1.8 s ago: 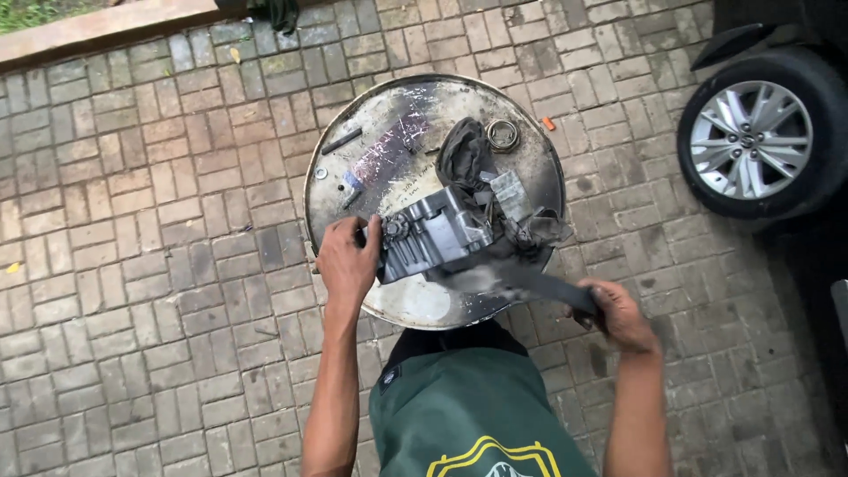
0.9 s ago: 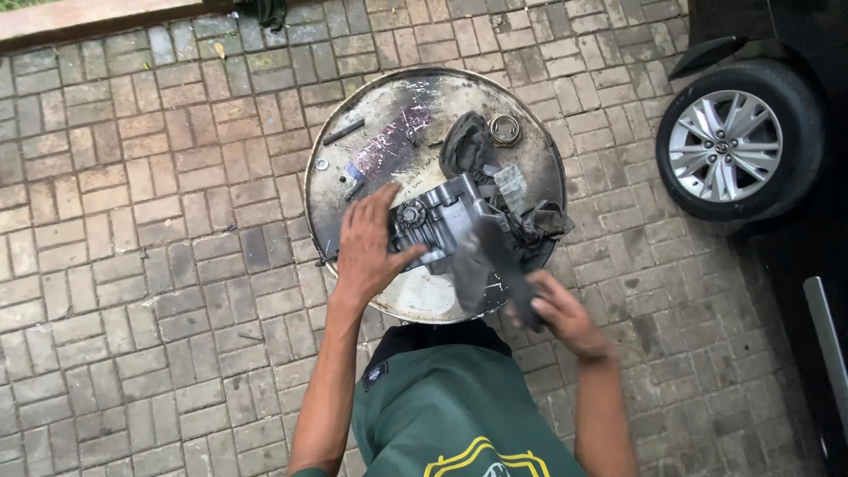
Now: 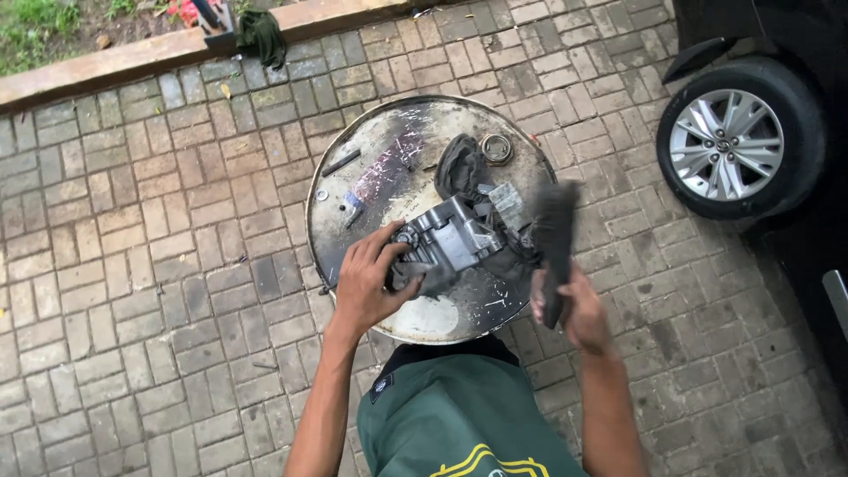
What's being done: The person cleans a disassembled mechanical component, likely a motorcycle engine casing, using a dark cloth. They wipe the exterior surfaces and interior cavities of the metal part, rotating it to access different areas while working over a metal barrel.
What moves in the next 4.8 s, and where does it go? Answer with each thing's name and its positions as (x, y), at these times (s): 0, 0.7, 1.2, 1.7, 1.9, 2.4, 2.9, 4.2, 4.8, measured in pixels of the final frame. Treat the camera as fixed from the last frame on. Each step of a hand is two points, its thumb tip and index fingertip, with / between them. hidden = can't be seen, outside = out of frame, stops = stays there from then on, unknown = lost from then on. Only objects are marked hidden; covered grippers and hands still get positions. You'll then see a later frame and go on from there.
black wire brush: (556, 249) (488, 231) (474, 202) (473, 200) (474, 200) (470, 194) (474, 200) (484, 226) (496, 204)
gray rag: (421, 278) (427, 314) stops
left hand: (420, 276)/(410, 250) (420, 224)/(405, 232) (457, 259)/(421, 238) (446, 248)/(419, 238) (446, 243)/(417, 235) (447, 239)/(418, 231) (442, 222)/(414, 221) (448, 234)/(422, 225) (464, 240)/(440, 230)
right hand: (559, 288)/(542, 272) (504, 262)/(504, 240) (498, 232)/(477, 195) (493, 241)/(483, 200) (491, 241)/(479, 201) (481, 239)/(473, 198) (491, 237)/(480, 197) (500, 270)/(490, 228) (505, 251)/(502, 206)

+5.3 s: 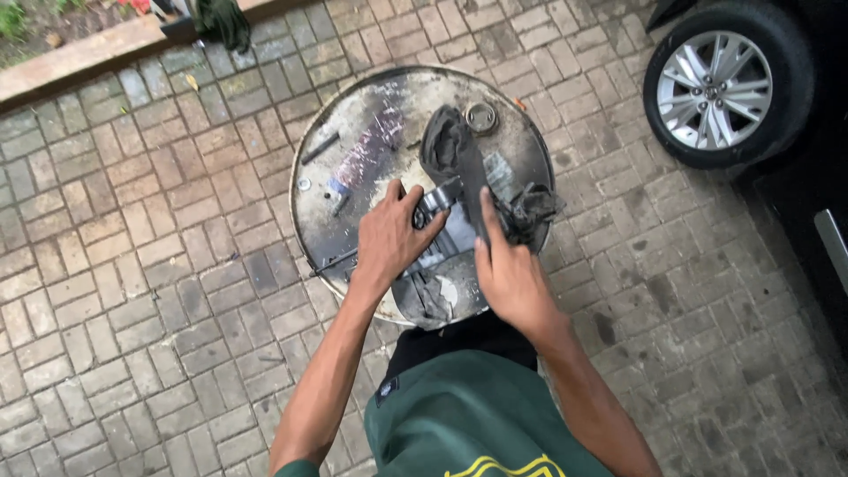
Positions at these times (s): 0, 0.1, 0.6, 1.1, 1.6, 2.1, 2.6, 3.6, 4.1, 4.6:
black wire brush: (476, 195) (472, 173) (462, 176) (461, 184) (461, 181) (460, 174) (455, 167) (462, 176) (460, 191) (470, 203)
left hand: (446, 214)/(420, 208) (442, 217)/(417, 211) (432, 212)/(406, 206) stops
right hand: (478, 244)/(476, 188) (482, 219)/(477, 169) (471, 225)/(465, 172) (474, 233)/(467, 179) (475, 230)/(465, 178) (471, 226)/(461, 174) (470, 213)/(459, 165) (467, 229)/(463, 176) (467, 245)/(463, 187) (479, 254)/(474, 200)

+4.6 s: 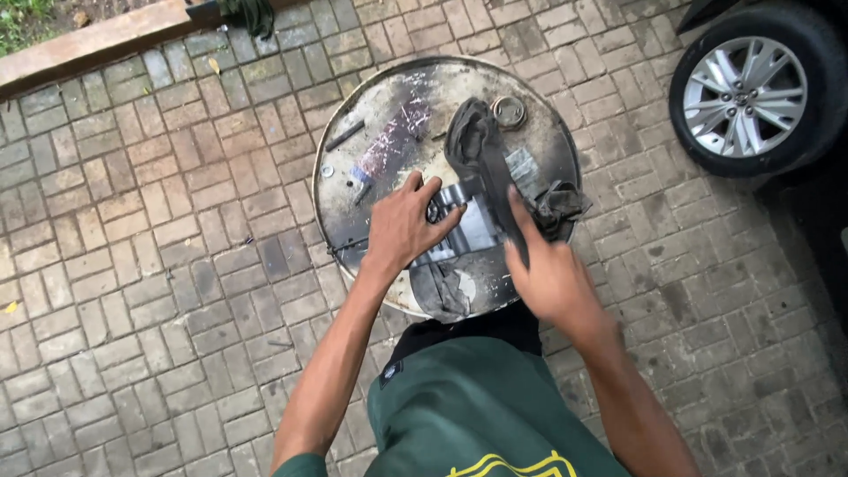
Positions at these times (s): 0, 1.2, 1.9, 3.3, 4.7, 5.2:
silver metal engine casing: (458, 223) (464, 225) (465, 226) (475, 218) (469, 221) (477, 215)
black wire brush: (504, 195) (504, 176) (518, 226) (530, 187) (516, 169) (527, 174)
left hand: (462, 214)/(434, 201) (471, 216)/(446, 203) (462, 217)/(438, 204) (477, 210)/(447, 199) (478, 208)/(450, 197) (484, 205)/(456, 191)
right hand: (511, 248)/(507, 193) (501, 226)/(501, 168) (522, 273)/(518, 216) (532, 236)/(536, 179) (517, 212)/(516, 162) (525, 218)/(531, 165)

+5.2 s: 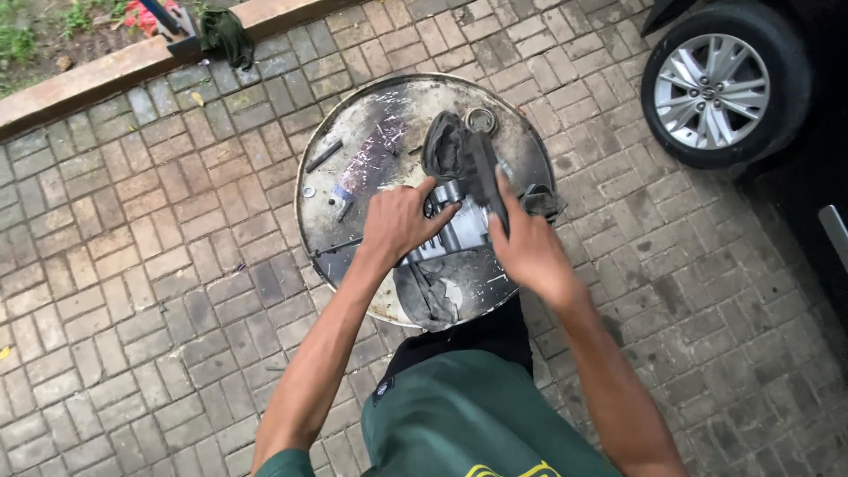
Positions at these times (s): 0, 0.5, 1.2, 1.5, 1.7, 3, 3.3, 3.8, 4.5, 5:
black wire brush: (489, 179) (479, 173) (514, 174) (538, 188) (504, 191) (495, 198) (491, 187) (485, 186) (493, 189) (501, 191)
right hand: (490, 221)/(493, 171) (481, 215)/(484, 168) (515, 213)/(520, 165) (542, 218)/(544, 182) (527, 235)/(521, 200) (501, 240)/(489, 192) (498, 231)/(486, 177) (493, 228)/(477, 174) (499, 237)/(486, 185) (503, 241)/(492, 188)

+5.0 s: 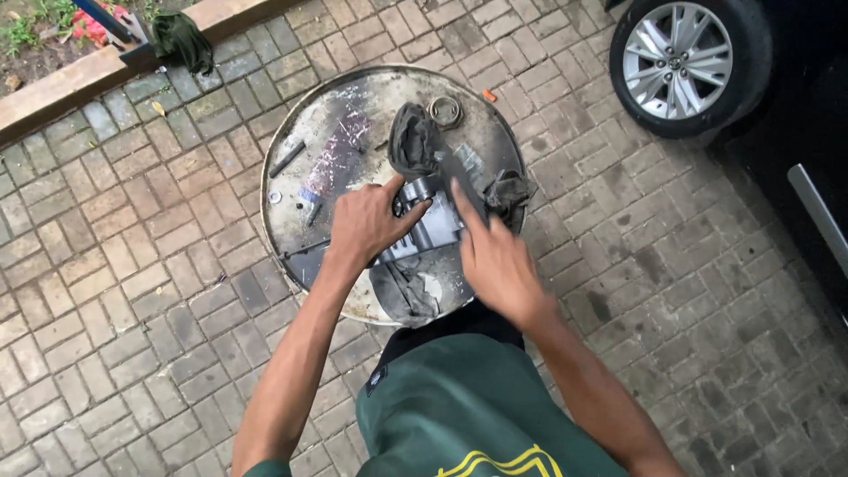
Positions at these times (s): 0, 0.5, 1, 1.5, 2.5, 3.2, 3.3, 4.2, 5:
silver metal engine casing: (420, 223) (420, 219) (412, 218) (406, 226) (421, 216) (420, 220) (416, 217) (402, 223) (399, 217)
black wire brush: (460, 183) (470, 211) (472, 209) (432, 156) (445, 150) (449, 161) (457, 179) (418, 148) (422, 160)
left hand: (427, 208)/(399, 198) (428, 207)/(398, 198) (413, 206)/(383, 202) (410, 212)/(384, 205) (424, 204)/(396, 193) (424, 208)/(396, 201) (416, 208)/(386, 201) (402, 208)/(379, 206) (396, 203)/(374, 199)
right hand: (466, 233)/(451, 180) (482, 251)/(461, 207) (495, 231)/(494, 187) (445, 202)/(436, 158) (457, 191)/(452, 147) (463, 193)/(459, 153) (474, 213)/(473, 174) (423, 177)/(418, 137) (427, 187)/(420, 149)

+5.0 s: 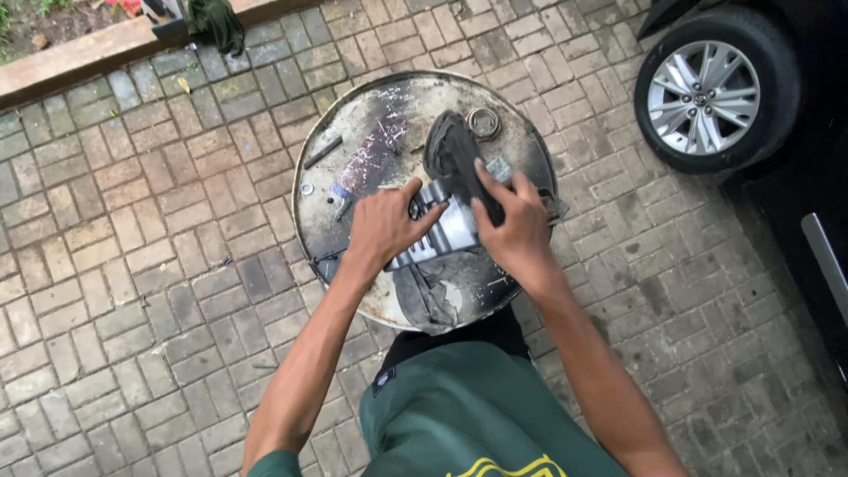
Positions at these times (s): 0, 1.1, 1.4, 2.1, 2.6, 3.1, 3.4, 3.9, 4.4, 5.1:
silver metal engine casing: (440, 225) (461, 223) (458, 229) (457, 228) (466, 219) (468, 218) (445, 214) (446, 210) (442, 221) (441, 219)
black wire brush: (474, 172) (498, 159) (505, 181) (496, 168) (496, 148) (485, 135) (488, 172) (512, 152) (475, 154) (456, 150)
left hand: (440, 212)/(416, 205) (467, 210)/(438, 201) (465, 216)/(439, 204) (462, 215)/(431, 205) (469, 207)/(438, 201) (470, 206)/(441, 196) (450, 201)/(424, 188) (440, 205)/(411, 201) (441, 213)/(413, 209) (439, 206)/(411, 205)
right hand: (476, 199)/(474, 161) (501, 183)/(501, 145) (506, 208)/(508, 172) (499, 191)/(498, 155) (501, 173)/(495, 137) (492, 160)/(484, 125) (496, 200)/(486, 161) (521, 162)/(524, 138) (493, 177)/(480, 140) (468, 181)/(444, 139)

